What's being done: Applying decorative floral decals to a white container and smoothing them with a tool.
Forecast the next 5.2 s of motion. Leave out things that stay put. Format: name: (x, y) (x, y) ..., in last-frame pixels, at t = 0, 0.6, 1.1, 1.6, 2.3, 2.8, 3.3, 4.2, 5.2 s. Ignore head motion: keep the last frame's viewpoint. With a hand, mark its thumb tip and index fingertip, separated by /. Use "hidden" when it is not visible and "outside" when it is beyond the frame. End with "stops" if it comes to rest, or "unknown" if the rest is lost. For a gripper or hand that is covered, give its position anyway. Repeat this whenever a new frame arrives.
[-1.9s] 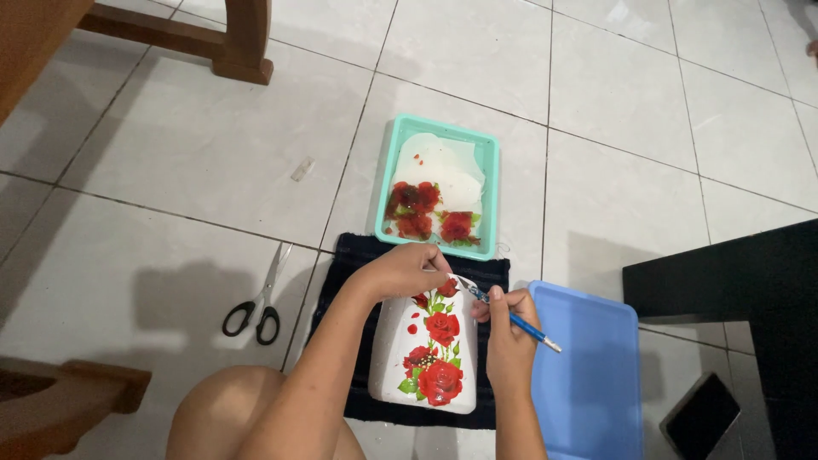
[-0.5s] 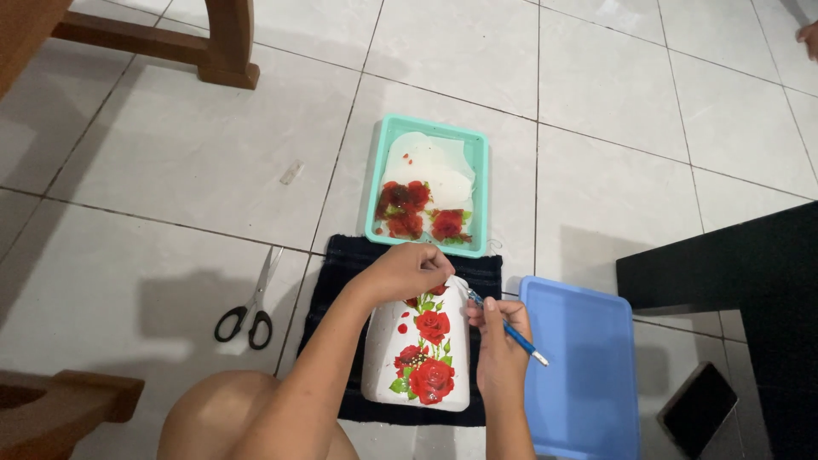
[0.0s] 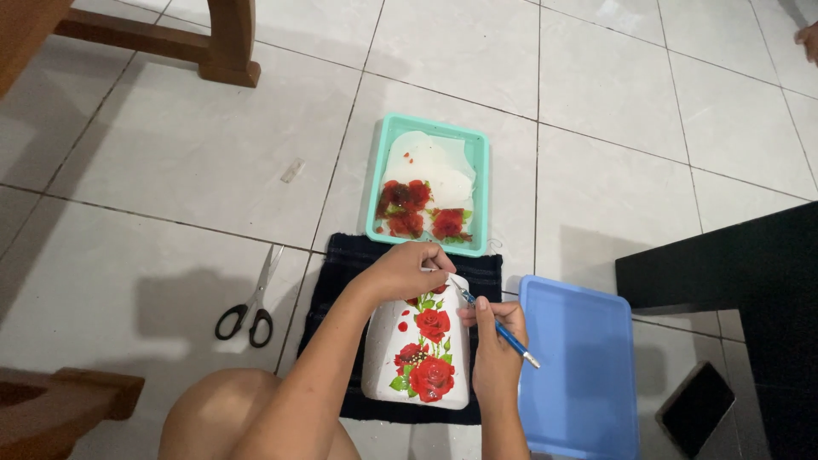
white container with red rose decals: (418, 341) (418, 341) (418, 341) (418, 341) (418, 341) (435, 353) (412, 381) (450, 354) (440, 331)
blue-handled craft knife: (498, 327) (502, 331) (506, 343) (531, 387) (547, 416) (531, 422) (508, 449) (544, 433) (479, 411)
left hand: (439, 278)/(444, 276) (453, 270)/(443, 275) (449, 272)/(443, 283) (382, 223)/(380, 227) (389, 239)/(389, 236) (439, 276)/(433, 276) (404, 331)/(393, 344) (435, 334)/(436, 338) (393, 327)/(401, 304)
right hand: (482, 304)/(483, 312) (495, 306)/(490, 317) (508, 320)/(498, 327) (535, 361)/(519, 365) (552, 391)/(537, 379) (517, 400)/(509, 377) (481, 435)/(497, 403) (524, 420)/(534, 388) (455, 394)/(468, 388)

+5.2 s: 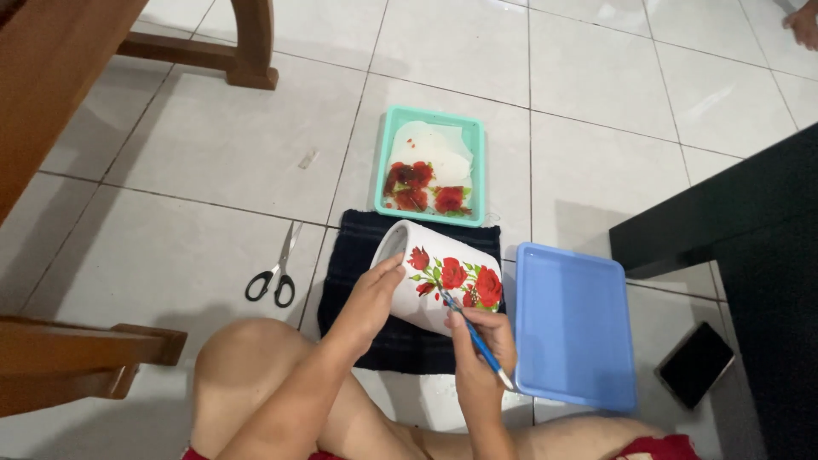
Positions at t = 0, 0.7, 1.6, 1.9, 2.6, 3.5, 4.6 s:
blue-handled craft knife: (474, 335) (460, 327) (456, 320) (465, 314) (442, 341) (432, 351) (450, 335)
left hand: (398, 272)/(406, 259) (395, 279)/(402, 262) (395, 288)/(411, 264) (394, 288)/(405, 260) (404, 288)/(412, 267) (404, 287)/(411, 271) (399, 291)/(402, 262)
right hand: (453, 322)/(464, 317) (438, 313)/(450, 307) (433, 319)/(438, 308) (440, 316)/(445, 301) (426, 323)/(437, 326) (421, 332)/(426, 338) (431, 330)/(438, 322)

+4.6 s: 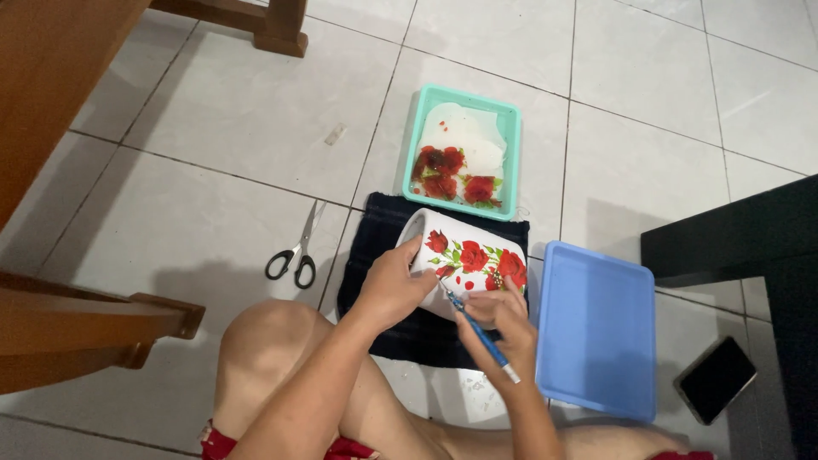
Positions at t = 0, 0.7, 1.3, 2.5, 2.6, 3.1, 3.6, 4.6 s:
blue-handled craft knife: (479, 331) (479, 333) (504, 306) (480, 335) (478, 337) (468, 346) (494, 379) (530, 351)
left hand: (426, 279)/(430, 249) (427, 285)/(427, 240) (433, 283)/(422, 233) (438, 279)/(429, 239) (436, 280)/(429, 238) (436, 277)/(429, 241) (434, 291)/(419, 232) (430, 267)/(435, 238)
right hand: (458, 323)/(467, 316) (461, 326)/(468, 319) (484, 305)/(486, 298) (464, 326)/(470, 322) (462, 327)/(472, 326) (456, 330)/(467, 335) (478, 352)/(482, 344) (509, 333)/(516, 318)

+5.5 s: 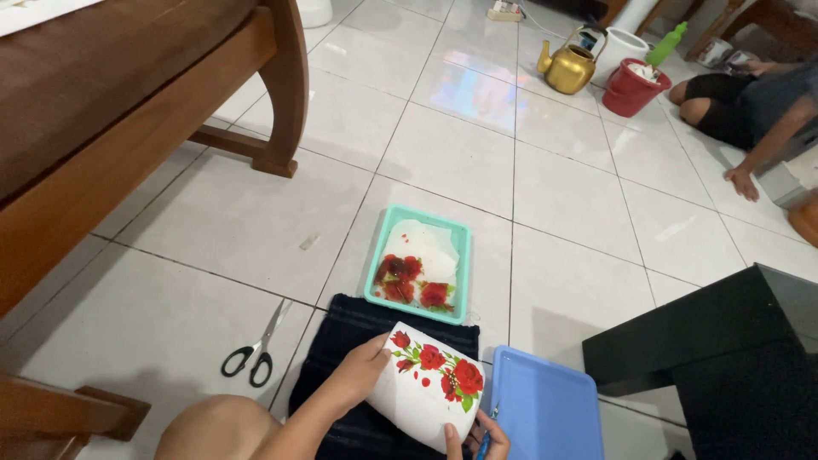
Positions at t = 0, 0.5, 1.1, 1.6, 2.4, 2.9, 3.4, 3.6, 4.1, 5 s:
blue-handled craft knife: (486, 440) (485, 442) (481, 453) (485, 452) (482, 447) (482, 445) (483, 446) (482, 448) (476, 453) (520, 458)
left hand: (381, 353)/(393, 339) (364, 344)/(375, 346) (390, 380)/(377, 367) (365, 338)/(370, 341) (363, 329)/(371, 316) (376, 331)/(377, 330) (365, 317)/(371, 317) (380, 320)/(382, 312) (427, 243)/(435, 239) (405, 362)/(416, 325)
right hand: (446, 429)/(481, 417) (450, 429)/(480, 417) (450, 432)/(478, 418) (454, 428)/(483, 418) (448, 427)/(476, 416) (447, 429)/(476, 416) (448, 426)/(476, 416) (450, 427)/(478, 416) (447, 427)/(472, 414) (510, 427)/(514, 417)

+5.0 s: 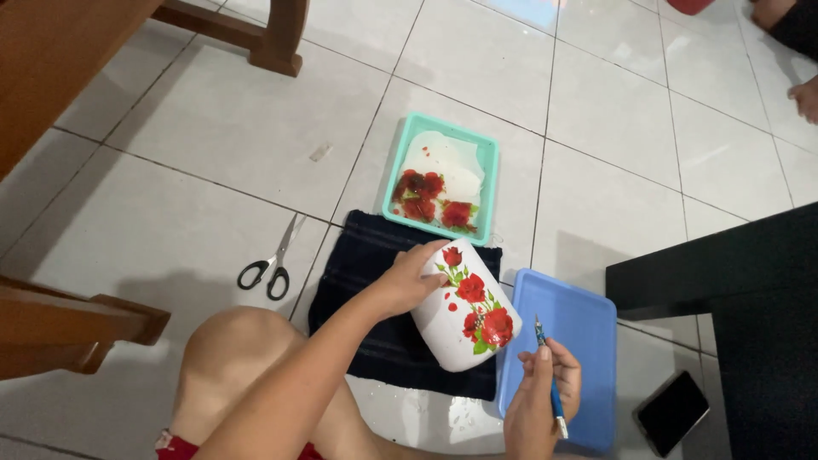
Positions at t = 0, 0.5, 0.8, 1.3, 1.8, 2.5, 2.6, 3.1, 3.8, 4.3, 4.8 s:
white container with red rose decals: (464, 304) (482, 301) (487, 299) (489, 301) (490, 299) (490, 299) (490, 300) (487, 299) stops
blue-handled craft knife: (552, 381) (488, 355) (479, 342) (471, 337) (465, 346) (501, 340) (506, 335) (525, 290) (542, 304) (482, 354) (478, 369)
left hand: (436, 282)/(448, 245) (446, 299)/(438, 242) (450, 298)/(443, 243) (451, 298)/(444, 244) (452, 297)/(443, 247) (456, 302)/(443, 245) (456, 302)/(444, 246) (453, 297)/(442, 249) (455, 297)/(442, 247) (457, 301)/(437, 248) (471, 302)/(432, 239)
right hand: (545, 352)/(548, 342) (471, 338)/(482, 338) (466, 329)/(476, 330) (458, 321)/(468, 330) (454, 332)/(461, 337) (481, 330)/(494, 336) (485, 327)/(496, 332) (502, 298)/(508, 294) (516, 300)/(529, 305) (478, 333)/(484, 347) (475, 347)/(479, 364)

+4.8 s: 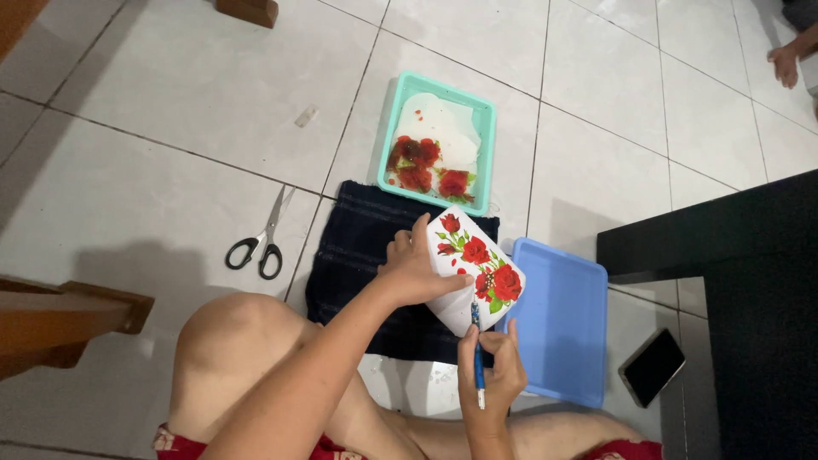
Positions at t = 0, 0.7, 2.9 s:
white container with red rose decals: (469, 271) (467, 269) (418, 285)
blue-handled craft knife: (478, 354) (491, 399) (493, 334)
left hand: (466, 281)/(422, 214) (458, 289)/(420, 212) (420, 140)/(415, 163)
right hand: (473, 331)/(478, 349) (480, 374)/(489, 385) (499, 335)/(492, 331)

